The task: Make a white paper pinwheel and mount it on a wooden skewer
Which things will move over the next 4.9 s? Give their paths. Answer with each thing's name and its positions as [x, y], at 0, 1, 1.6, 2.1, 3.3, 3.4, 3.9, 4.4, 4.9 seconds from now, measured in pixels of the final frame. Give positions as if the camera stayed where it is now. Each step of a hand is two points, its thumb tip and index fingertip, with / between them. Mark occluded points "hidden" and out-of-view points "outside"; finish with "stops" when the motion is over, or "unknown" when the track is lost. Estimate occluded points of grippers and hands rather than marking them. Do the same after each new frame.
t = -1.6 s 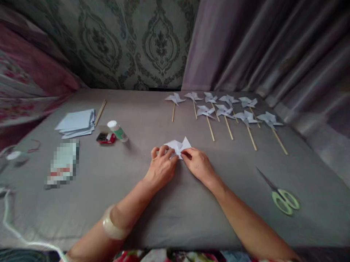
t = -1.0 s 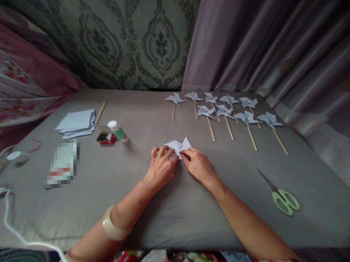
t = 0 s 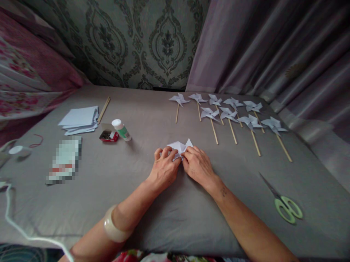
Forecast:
left hand: [178, 162]/[181, 161] [178, 162]/[181, 161] [173, 155]/[172, 157] [174, 157]/[172, 158] [165, 144]/[163, 143] [165, 144]/[163, 143] [167, 145]/[167, 140] [178, 160]/[179, 162] [177, 162]/[179, 163]
right hand: [184, 158]/[180, 158] [184, 157]/[179, 155] [186, 156]/[180, 155] [195, 148]/[190, 145] [186, 163]/[181, 163] [185, 165]/[181, 165] [182, 164]/[178, 166] [182, 165]/[180, 166] [183, 162]/[182, 167]

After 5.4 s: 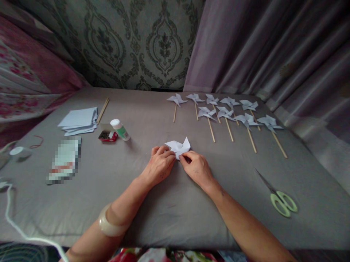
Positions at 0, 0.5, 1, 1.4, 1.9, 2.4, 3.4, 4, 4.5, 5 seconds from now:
left hand: [176, 160]/[177, 161] [176, 160]/[177, 161] [176, 159]/[179, 158] [176, 160]/[181, 156] [176, 160]/[181, 156] [176, 161]/[181, 157] [171, 149]/[172, 151] [167, 145]/[169, 146] [166, 145]/[169, 145] [152, 135]/[149, 125]
right hand: [180, 156]/[179, 160] [181, 154]/[180, 156] [181, 155]/[181, 155] [181, 155]/[181, 155] [182, 155]/[181, 155] [181, 155]/[179, 153] [182, 155]/[179, 157] [184, 151]/[178, 153] [188, 150]/[180, 149] [185, 158]/[179, 158]

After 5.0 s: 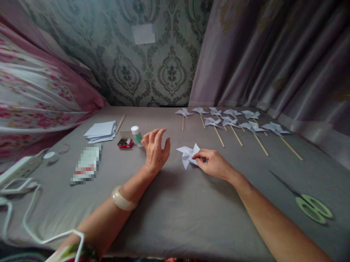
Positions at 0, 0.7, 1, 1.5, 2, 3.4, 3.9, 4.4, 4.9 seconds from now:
green and white glue stick: [137, 136] [144, 129] [187, 133] [214, 137] [198, 145] [194, 145] [193, 145] [193, 145] [196, 143]
left hand: [166, 137]/[164, 129] [150, 130]/[143, 125] [189, 131]/[182, 129] [191, 152]/[190, 152] [191, 162]/[190, 164] [191, 165]/[188, 166] stops
right hand: [197, 159]/[191, 160] [200, 148]/[195, 148] [192, 153]/[194, 136] [218, 131]/[218, 134] [194, 145]/[197, 140] [192, 146]/[192, 141] [190, 147]/[190, 142] [190, 147]/[191, 142] [194, 143]/[195, 141]

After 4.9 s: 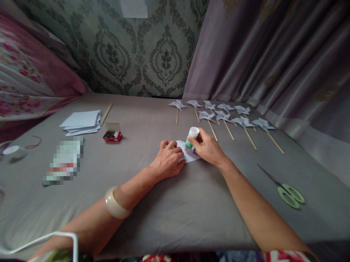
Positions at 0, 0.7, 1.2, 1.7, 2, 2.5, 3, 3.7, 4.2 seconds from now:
white paper pinwheel: [186, 153] [178, 157] [183, 152] stops
green and white glue stick: [192, 138] [178, 136] [130, 119] [126, 127] stops
left hand: [185, 161]/[181, 160] [186, 142]/[185, 141] [136, 125]/[131, 124] [130, 130]/[125, 130] [130, 131]/[125, 131] [133, 133]/[125, 133] [132, 138]/[124, 140] [182, 160]/[183, 162] [183, 161]/[182, 162]
right hand: [189, 138]/[191, 135] [187, 139]/[182, 140] [188, 143]/[187, 143] [194, 144]/[191, 144] [193, 147]/[190, 147] [191, 160]/[186, 158] [185, 162]/[186, 161] [187, 161]/[186, 164] [188, 157]/[186, 159]

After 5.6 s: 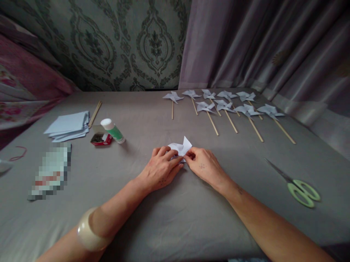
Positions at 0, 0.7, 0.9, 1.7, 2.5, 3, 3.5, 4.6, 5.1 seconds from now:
white paper pinwheel: [181, 149] [180, 150] [179, 150] [175, 155] [181, 157] stops
left hand: [183, 166]/[185, 159] [183, 167]/[184, 162] [182, 165]/[182, 163] [162, 147]/[164, 148] [155, 145]/[157, 146] [82, 146]/[88, 144] [92, 141]/[97, 140] [101, 141]/[104, 140] [102, 140]/[104, 140]
right hand: [186, 156]/[184, 158] [189, 158]/[181, 156] [187, 158]/[181, 158] [184, 151]/[184, 157] [191, 147]/[192, 152] [193, 157]/[190, 158] [199, 147]/[199, 149] stops

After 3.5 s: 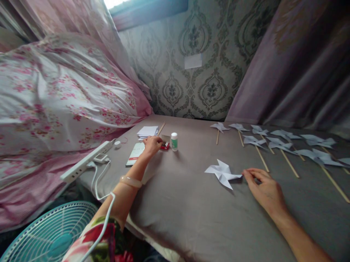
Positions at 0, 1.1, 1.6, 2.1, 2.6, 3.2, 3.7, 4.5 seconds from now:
left hand: [161, 142]/[163, 143] [165, 144]/[165, 145] [165, 144]/[164, 144] [164, 143]/[164, 145] [163, 145]/[163, 146] [162, 145]/[164, 143] [162, 138]/[162, 139] [234, 175]/[231, 176]
right hand: [245, 171]/[244, 175] [244, 172]/[243, 175] [244, 172]/[243, 174] [244, 172]/[243, 175] [244, 172]/[243, 175] [244, 172]/[242, 174] [244, 172]/[242, 174] [238, 178]/[230, 176]

